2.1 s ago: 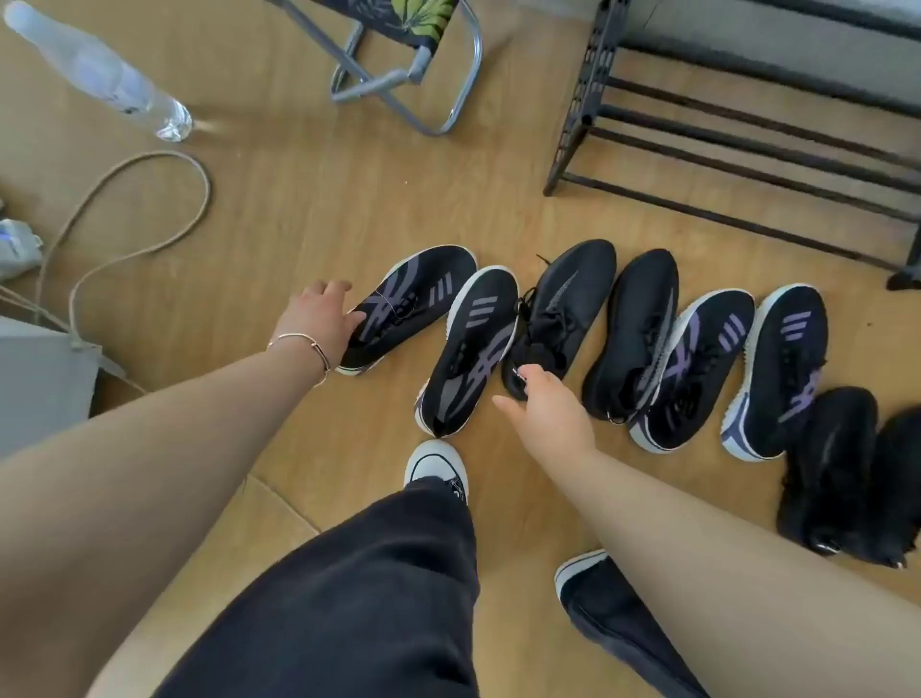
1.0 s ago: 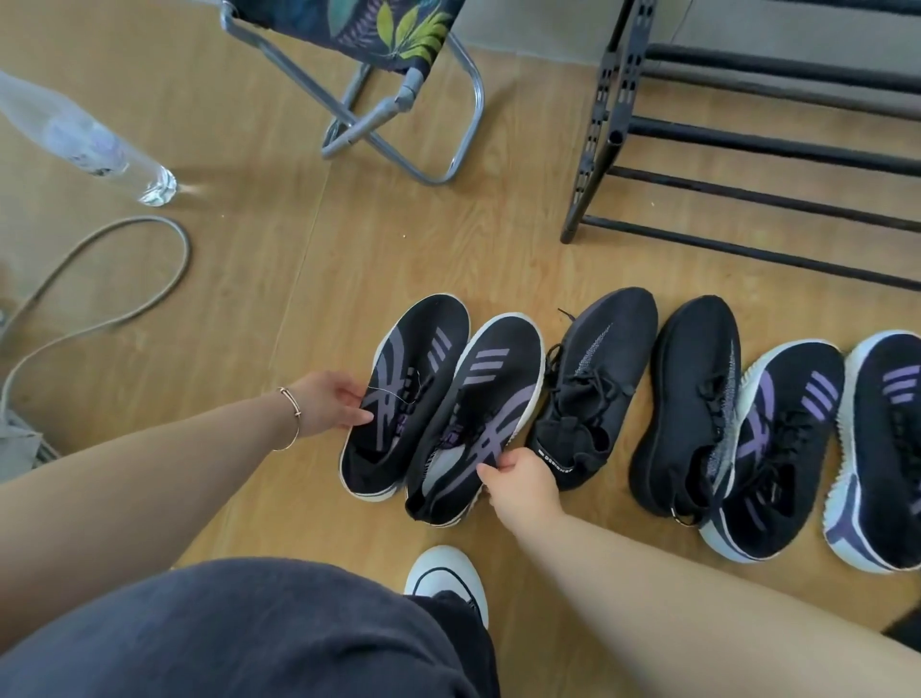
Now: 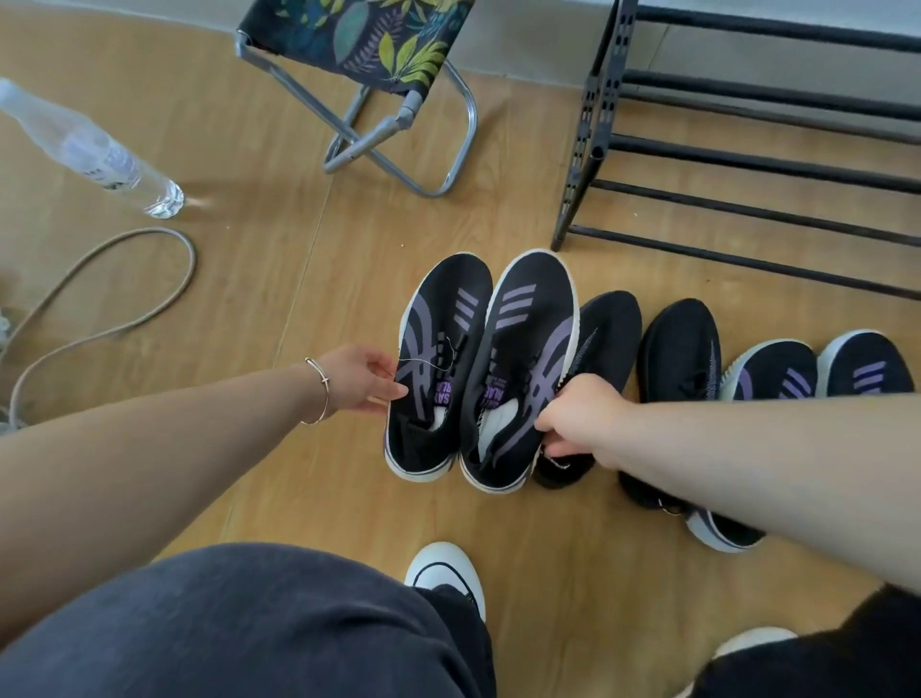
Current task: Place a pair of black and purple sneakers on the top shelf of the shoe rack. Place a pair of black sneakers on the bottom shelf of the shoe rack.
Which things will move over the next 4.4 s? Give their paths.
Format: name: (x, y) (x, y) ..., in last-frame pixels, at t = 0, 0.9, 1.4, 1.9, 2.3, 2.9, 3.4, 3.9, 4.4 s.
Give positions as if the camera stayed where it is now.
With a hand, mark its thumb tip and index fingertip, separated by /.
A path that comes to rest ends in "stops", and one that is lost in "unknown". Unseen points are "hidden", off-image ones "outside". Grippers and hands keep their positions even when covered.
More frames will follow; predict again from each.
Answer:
black and purple sneaker: (436, 366) (636, 310) (670, 215) (650, 209) (657, 208) (654, 168) (647, 161) stops
black and purple sneaker: (520, 368) (735, 317) (765, 206) (740, 217) (745, 214) (735, 181) (727, 171) stops
left hand: (404, 394)/(402, 378) (602, 333)/(600, 326) (635, 234)/(648, 226) (625, 224)/(611, 211) (621, 256)/(609, 238) (606, 217)/(595, 209) (609, 216)/(594, 195) (620, 245)/(595, 212) (592, 357)/(571, 310)
right hand: (545, 425)/(546, 420) (761, 367)/(751, 359) (795, 246)/(784, 253) (758, 250)/(762, 246) (741, 283)/(759, 245) (743, 253)/(761, 213) (730, 237)/(747, 207) (738, 258)/(765, 232) (711, 374)/(741, 352)

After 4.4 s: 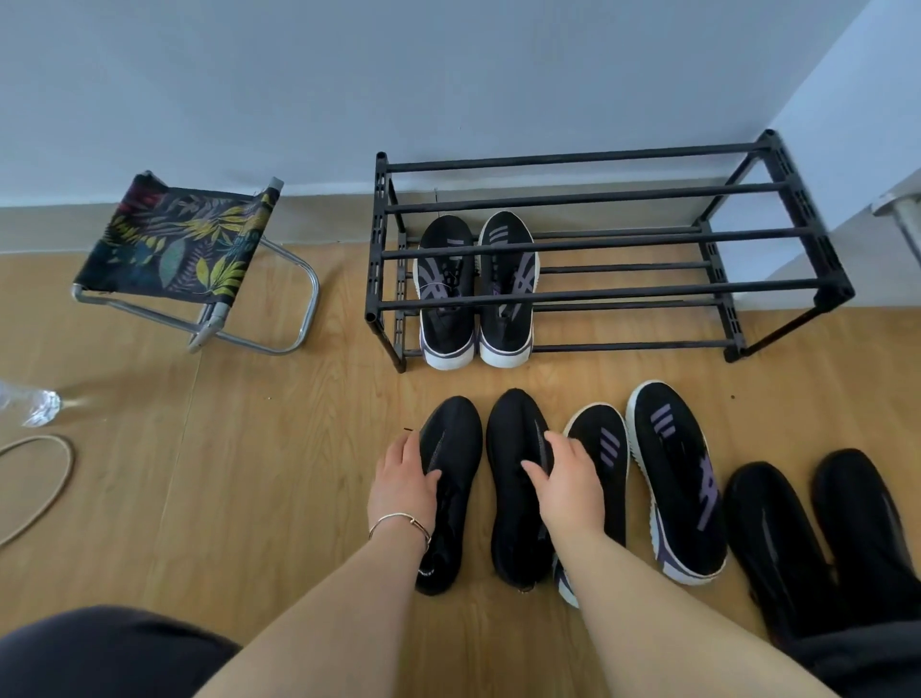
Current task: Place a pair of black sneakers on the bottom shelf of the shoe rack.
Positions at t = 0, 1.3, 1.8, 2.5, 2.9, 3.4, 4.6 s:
black sneaker: (448, 489) (447, 488) (447, 487) (510, 449) (566, 392) (576, 360) (605, 306)
black sneaker: (518, 486) (512, 479) (514, 479) (584, 451) (639, 418) (657, 380) (662, 313)
left hand: (432, 465)/(409, 428) (440, 498)/(415, 476) (432, 495)/(414, 471) (492, 459)/(476, 434) (550, 402)/(531, 380) (562, 371)/(536, 355) (590, 310)/(580, 306)
right hand: (525, 457)/(549, 430) (512, 496)/(541, 484) (514, 501)/(540, 489) (589, 476)/(613, 462) (644, 440)/(667, 428) (673, 403)/(686, 391) (680, 320)/(686, 313)

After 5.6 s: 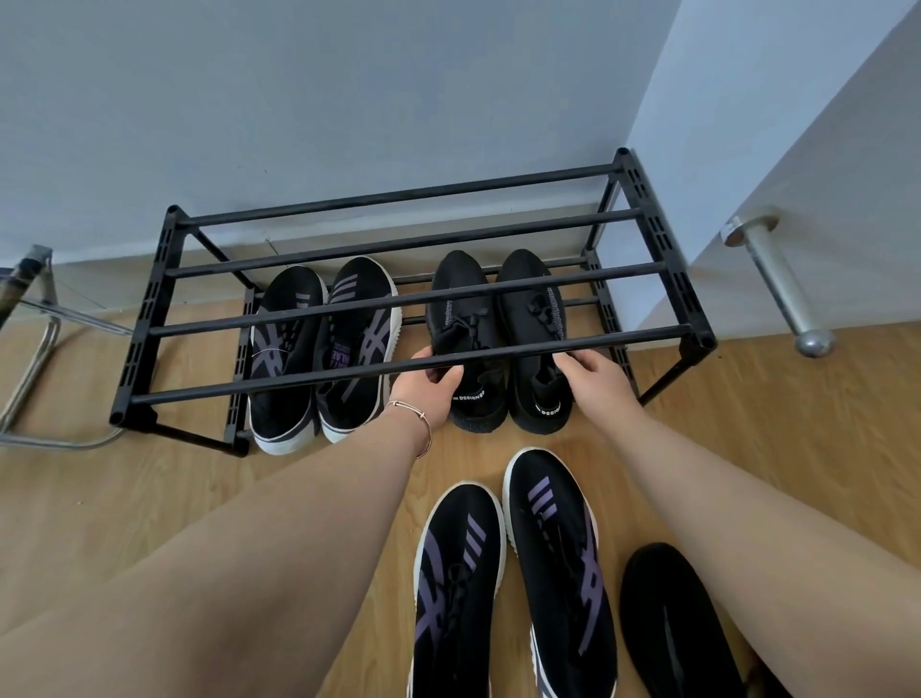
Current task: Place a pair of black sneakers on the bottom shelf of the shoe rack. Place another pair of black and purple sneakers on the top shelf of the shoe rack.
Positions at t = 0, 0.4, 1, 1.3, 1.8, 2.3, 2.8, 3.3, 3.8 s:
black and purple sneaker: (458, 594) (458, 594) (458, 594) (458, 594) (457, 601) (452, 589) (470, 569) (460, 525) (386, 429)
black and purple sneaker: (560, 573) (560, 573) (560, 573) (560, 573) (543, 586) (540, 597) (570, 605) (577, 566) (486, 445)
left hand: (458, 365)/(448, 344) (450, 402)/(418, 369) (453, 551)/(433, 499) (438, 596)/(407, 558) (431, 627)/(414, 583) (417, 611)/(406, 573) (431, 602)/(419, 554) (408, 574)/(395, 519) (327, 474)/(315, 427)
right hand: (557, 354)/(555, 354) (574, 376)/(588, 361) (576, 567)/(586, 518) (583, 616)/(615, 566) (566, 629)/(581, 609) (561, 639)/(572, 625) (596, 661)/(610, 637) (613, 637)/(631, 621) (523, 502)/(544, 471)

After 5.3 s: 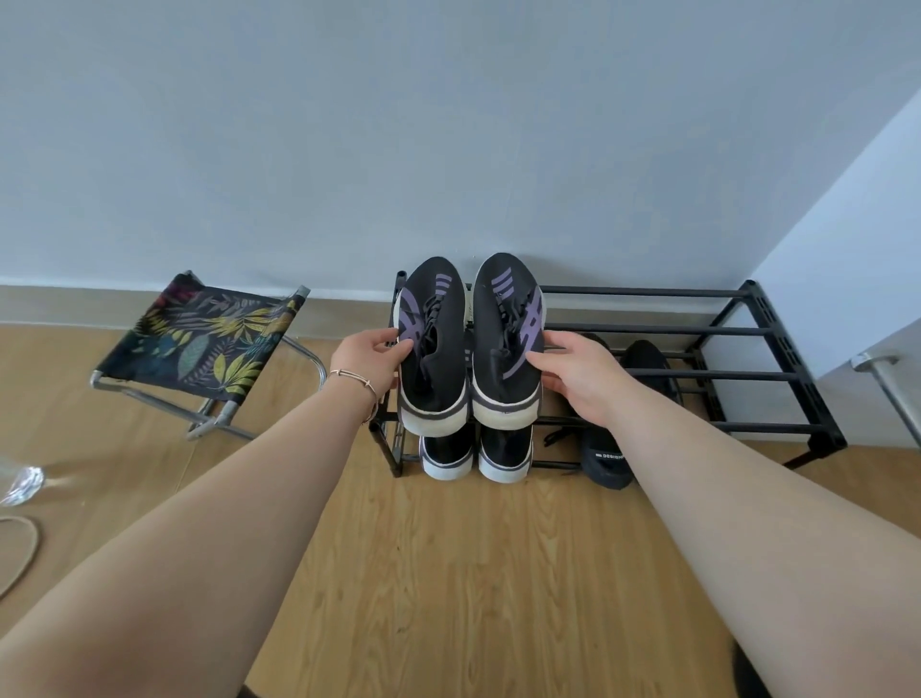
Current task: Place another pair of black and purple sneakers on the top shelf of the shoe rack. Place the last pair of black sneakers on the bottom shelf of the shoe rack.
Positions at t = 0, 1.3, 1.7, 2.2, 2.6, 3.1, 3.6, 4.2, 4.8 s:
black sneaker: outside outside outside outside outside outside outside (836, 697) (814, 674)
left hand: (407, 340)/(398, 330) (508, 318)/(479, 275) (656, 400)/(629, 337) (772, 570)/(743, 495) (786, 684)/(729, 615) outside outside/(763, 676) outside/(777, 654) (767, 674)/(753, 625)
right hand: (526, 358)/(525, 340) (594, 345)/(613, 309) (751, 441)/(785, 389) (906, 620)/outside outside outside outside outside outside

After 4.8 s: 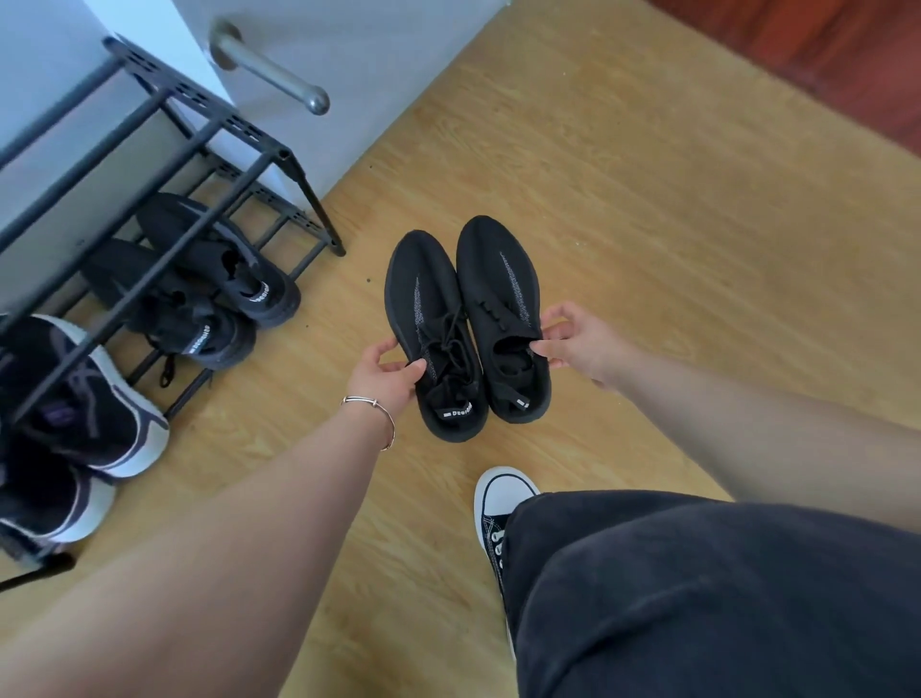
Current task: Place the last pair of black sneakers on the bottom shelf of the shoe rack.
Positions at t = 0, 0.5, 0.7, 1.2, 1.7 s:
black sneaker: (433, 334) (336, 301) (264, 287) (76, 262) (53, 238)
black sneaker: (504, 318) (416, 265) (342, 240) (125, 181) (94, 157)
left hand: (422, 363)/(400, 339) (319, 338)/(289, 312) (249, 331)/(218, 305) (71, 305)/(38, 294) (48, 266)/(19, 268)
right hand: (533, 348)/(538, 331) (468, 298)/(470, 270) (407, 274)/(408, 242) (204, 201)/(199, 168) (139, 151)/(134, 127)

